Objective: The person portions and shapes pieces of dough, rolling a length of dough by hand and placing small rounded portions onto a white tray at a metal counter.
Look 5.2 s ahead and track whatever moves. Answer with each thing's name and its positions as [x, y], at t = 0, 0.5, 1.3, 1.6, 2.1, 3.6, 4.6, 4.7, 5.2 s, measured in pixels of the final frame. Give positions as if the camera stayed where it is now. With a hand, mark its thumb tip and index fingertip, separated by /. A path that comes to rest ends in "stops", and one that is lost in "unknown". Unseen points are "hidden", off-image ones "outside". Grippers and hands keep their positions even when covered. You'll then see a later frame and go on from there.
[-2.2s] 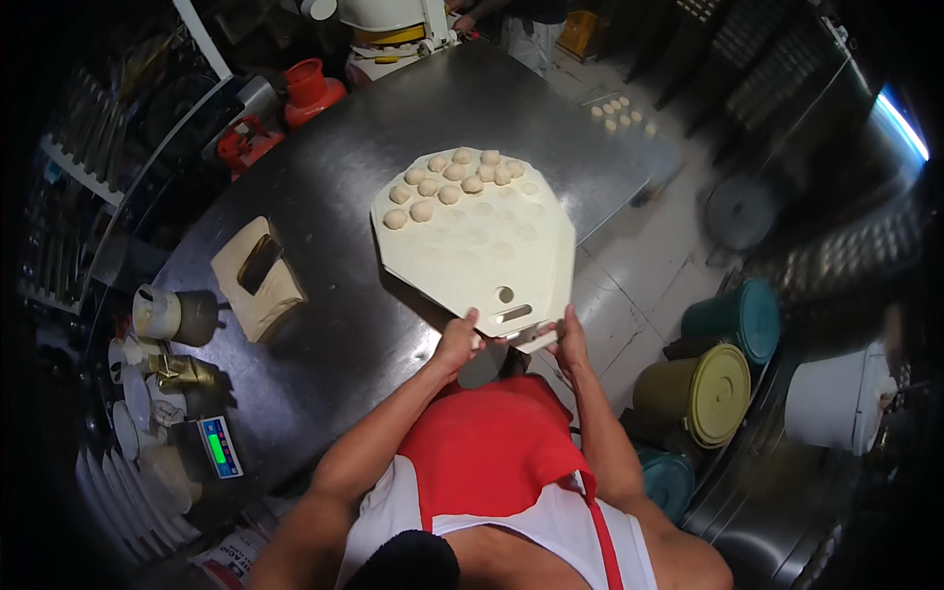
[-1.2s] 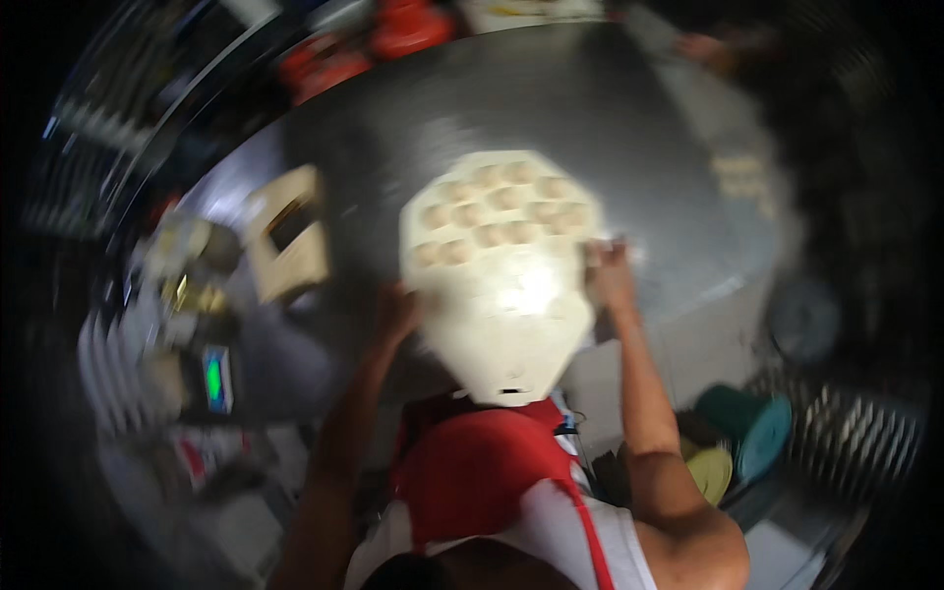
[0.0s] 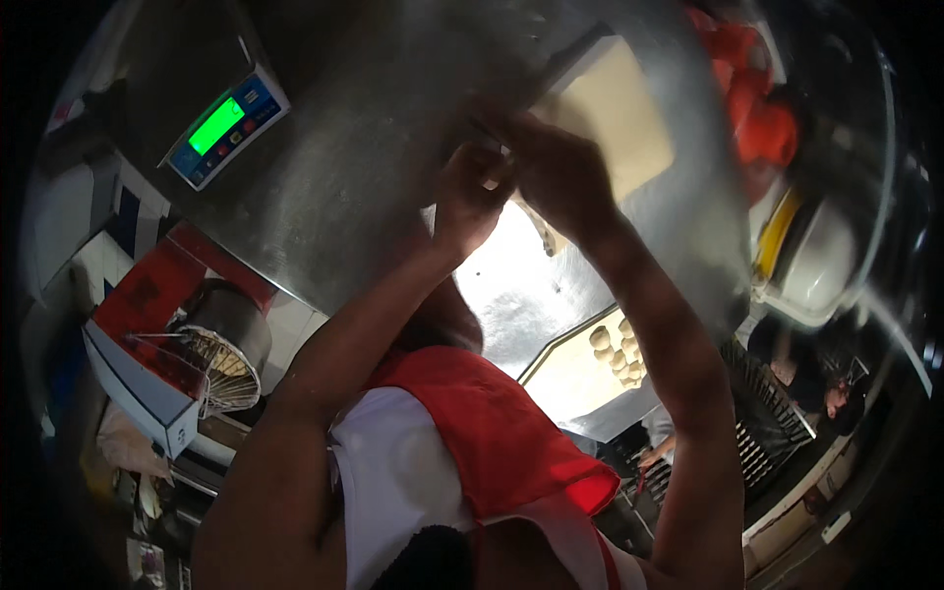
dark metal dough scraper: [494, 136] [561, 194] [616, 158] stops
strip of dough: [543, 224] [537, 211] [507, 250] [504, 284] [513, 261] [558, 339] [463, 282] [472, 289] [535, 338]
small dough ball: hidden hidden hidden hidden hidden [613, 355] [602, 370] [599, 366] [604, 377]
left hand: [517, 178]/[499, 164] [509, 197]/[486, 178] [501, 252]/[499, 225] [484, 288]/[495, 261] [489, 241]/[489, 190] [566, 357]/[565, 333] [500, 291]/[488, 285] [510, 295]/[503, 284] [550, 344]/[583, 308]
right hand: [510, 162]/[493, 107] [591, 240]/[578, 203] [518, 243]/[521, 228] [520, 304]/[536, 282] [544, 255]/[590, 230] [598, 354]/[607, 331] [592, 368]/[606, 373] [590, 364]/[605, 367] [571, 362]/[584, 345]

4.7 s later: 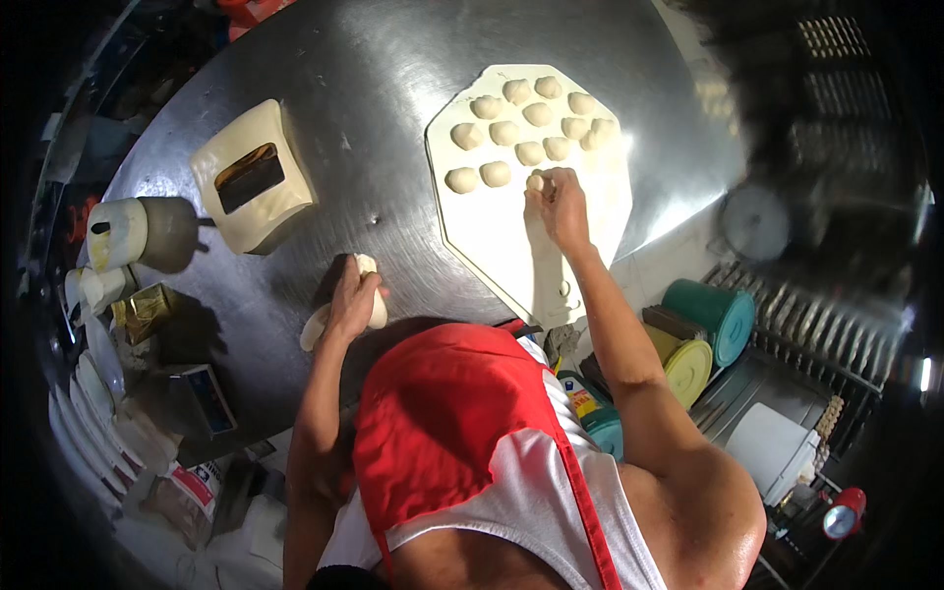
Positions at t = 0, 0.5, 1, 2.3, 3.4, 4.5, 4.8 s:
strip of dough: [348, 305] [355, 290] [403, 297] [419, 322] [430, 307] [447, 280] [456, 282]
small dough ball: hidden hidden [448, 242] [568, 187] stops
small dough ball: hidden hidden hidden [457, 275] [484, 218] stops
small dough ball: hidden hidden hidden hidden [476, 269] [518, 214] [518, 214]
left hand: [369, 274]/[373, 270] [386, 270]/[365, 223] [442, 262]/[429, 256] [469, 293]/[460, 282] [467, 288]/[460, 286] [454, 289]/[448, 281] [459, 279]/[460, 267]
right hand: [536, 191]/[546, 174] [401, 259]/[396, 234] [417, 250]/[437, 245] [441, 275]/[461, 278] [454, 266]/[472, 259] [446, 262]/[464, 253] [459, 263]/[470, 258]

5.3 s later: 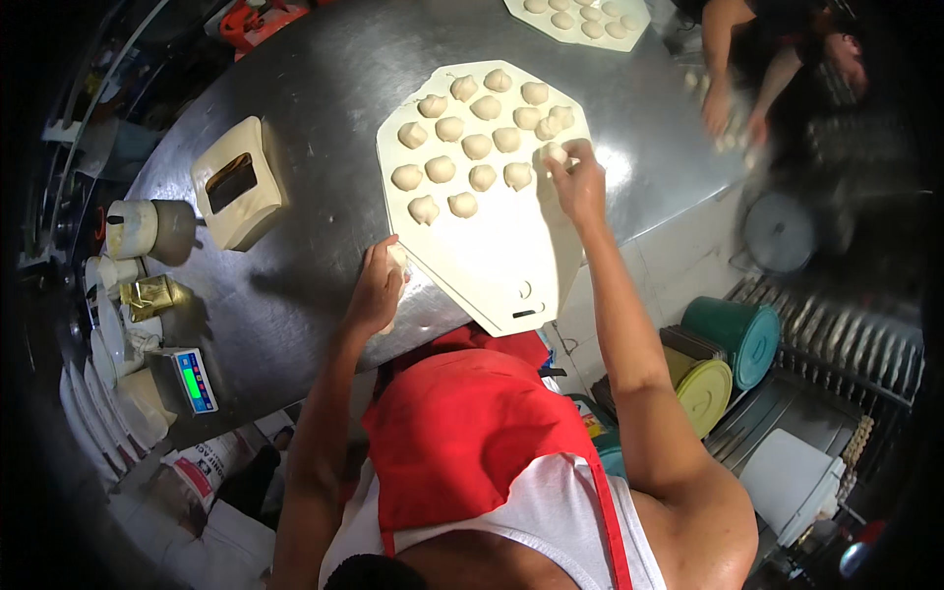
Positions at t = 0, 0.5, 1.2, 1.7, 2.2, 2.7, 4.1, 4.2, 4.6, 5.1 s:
strip of dough: [395, 273] [391, 280] [411, 282] [402, 270] [399, 293] [429, 280] [463, 262] [467, 258] [442, 278] [434, 259]
small dough ball: [547, 128] [555, 122] [576, 151] stops
small dough ball: hidden hidden hidden hidden [413, 276] [544, 191] stops
small dough ball: hidden hidden hidden hidden hidden hidden hidden hidden [461, 267] [476, 244]
left hand: [395, 269]/[396, 242] [398, 290]/[392, 270] [416, 288]/[409, 266] [409, 285]/[382, 236] [404, 304]/[406, 288] [432, 270]/[431, 244] [472, 266]/[466, 233] [473, 263]/[467, 230] [453, 286]/[450, 276] [444, 271]/[429, 243]
right hand: [544, 162]/[560, 150] [561, 125]/[562, 115] [581, 154]/[583, 144] [413, 268]/[410, 240] [380, 282]/[404, 281] [535, 203]/[549, 183] [574, 185]/[589, 180] [531, 203]/[537, 193] [441, 267]/[460, 260] [465, 259]/[472, 236]

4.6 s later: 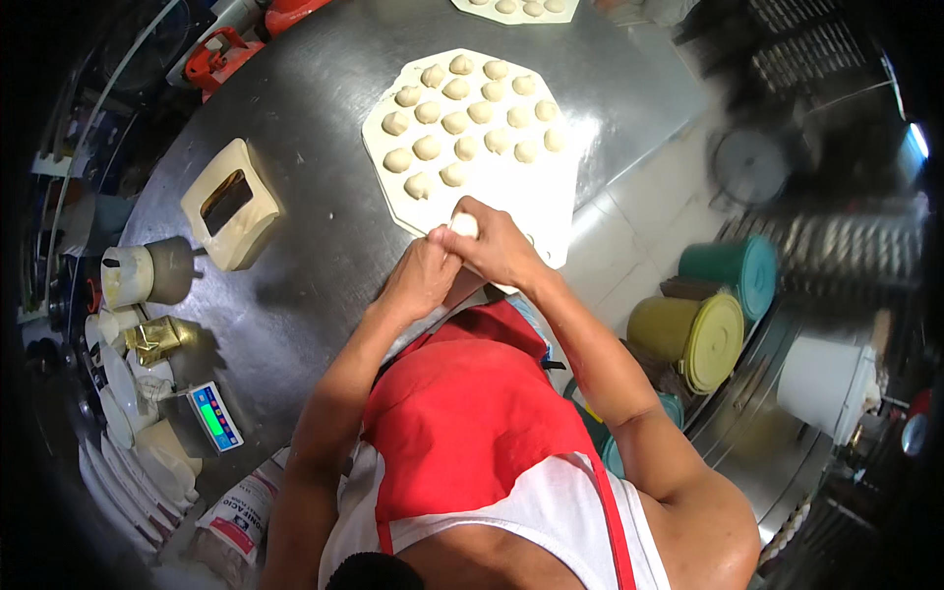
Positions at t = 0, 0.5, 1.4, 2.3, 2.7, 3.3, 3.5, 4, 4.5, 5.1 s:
dark metal dough scraper: [226, 202] [226, 202] [226, 202] [226, 202] [232, 200] [214, 273] [237, 237] [243, 185] [212, 201] [212, 201]
strip of dough: [447, 240] [433, 237] [441, 250] [342, 294] [262, 294] [248, 262] hidden hidden hidden hidden
strip of dough: hidden hidden hidden hidden hidden hidden [259, 238] [262, 226] [304, 308] [341, 315]
small dough ball: [463, 224] [471, 205] [493, 175] stops
small dough ball: hidden hidden [456, 237] [540, 173] stops
left hand: [459, 245]/[453, 240] [445, 246]/[425, 224] [447, 259]/[440, 262] [344, 293]/[333, 301] [252, 294]/[262, 297] [251, 242]/[246, 254] [257, 254]/[252, 264] [267, 256]/[252, 248] [295, 319]/[293, 305] [330, 348]/[319, 327]
right hand: [444, 227]/[461, 221] [464, 220]/[466, 201] [427, 244]/[449, 239] [334, 206]/[329, 192] [243, 194]/[222, 175] [225, 259]/[218, 257] [248, 219]/[241, 217] [262, 181]/[247, 170] [291, 293]/[325, 287] [380, 308]/[354, 277]

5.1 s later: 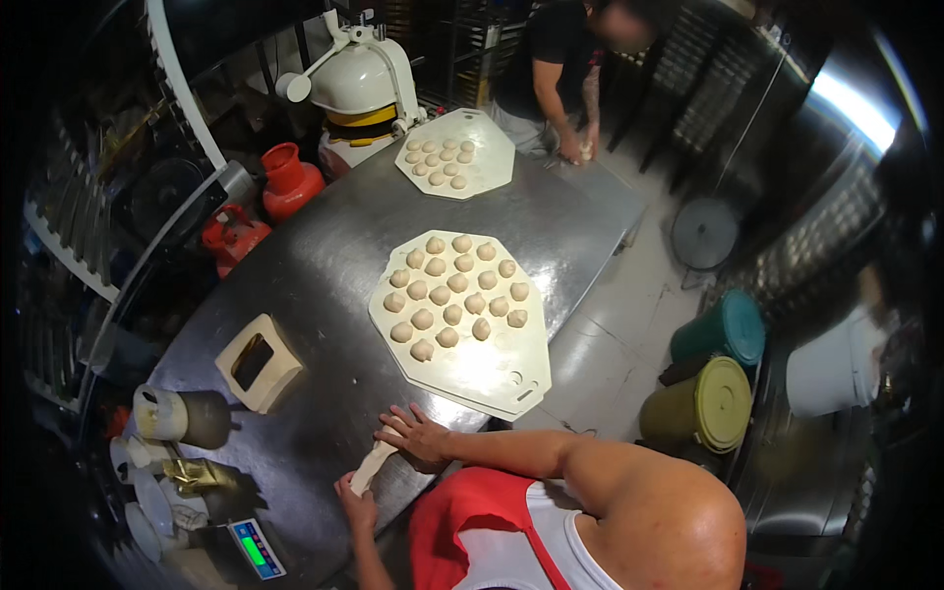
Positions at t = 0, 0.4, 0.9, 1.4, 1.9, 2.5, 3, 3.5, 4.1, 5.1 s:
left hand: [365, 492]/[353, 475] [360, 487]/[350, 476] [362, 492]/[339, 478] [392, 499]/[354, 484] [398, 497]/[350, 482] [398, 495]/[349, 481] [393, 467]/[389, 461] [416, 480]/[409, 473] [424, 477]/[418, 476] [403, 474]/[407, 464]
right hand: [405, 454]/[379, 431] [397, 456]/[372, 432] [416, 471]/[373, 442] [438, 478]/[393, 451] unknown

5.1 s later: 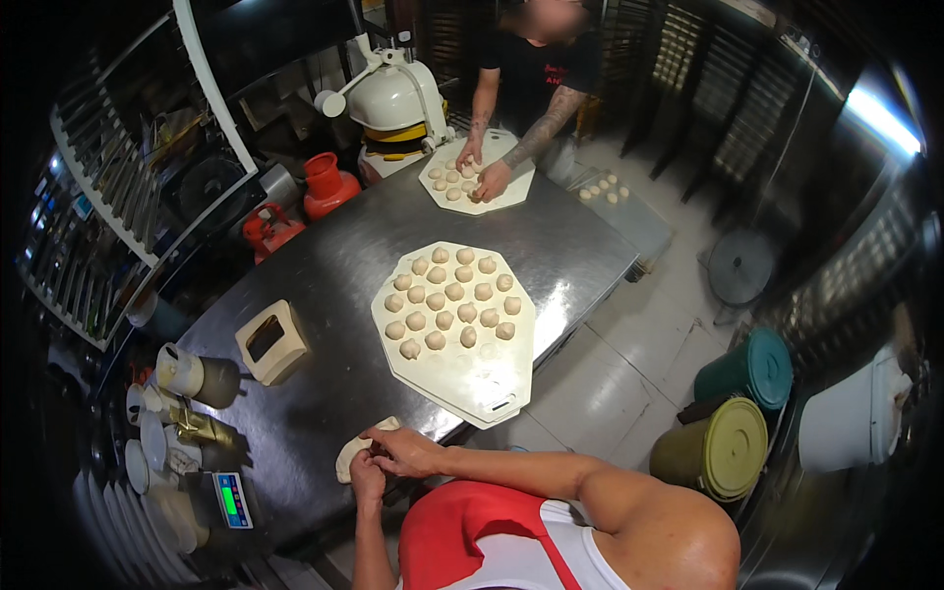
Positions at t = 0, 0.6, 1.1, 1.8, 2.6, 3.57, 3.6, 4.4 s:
strip of dough: [358, 445] [358, 445] [358, 445] [358, 445] [358, 445] [366, 449] [369, 448] [363, 418]
left hand: [377, 458]/[382, 450] [379, 454]/[384, 455] [380, 449]/[377, 443] [367, 441]/[374, 436] [385, 449]/[384, 444] [368, 471]/[354, 446] [370, 473]/[355, 448] [369, 421]/[371, 419]
right hand: [377, 460]/[364, 436] [380, 455]/[363, 433] [380, 433]/[375, 417] [382, 414]/[373, 418] [388, 424]/[381, 423] [396, 440]/[383, 423] [403, 436]/[389, 421] [352, 404]/[373, 407]

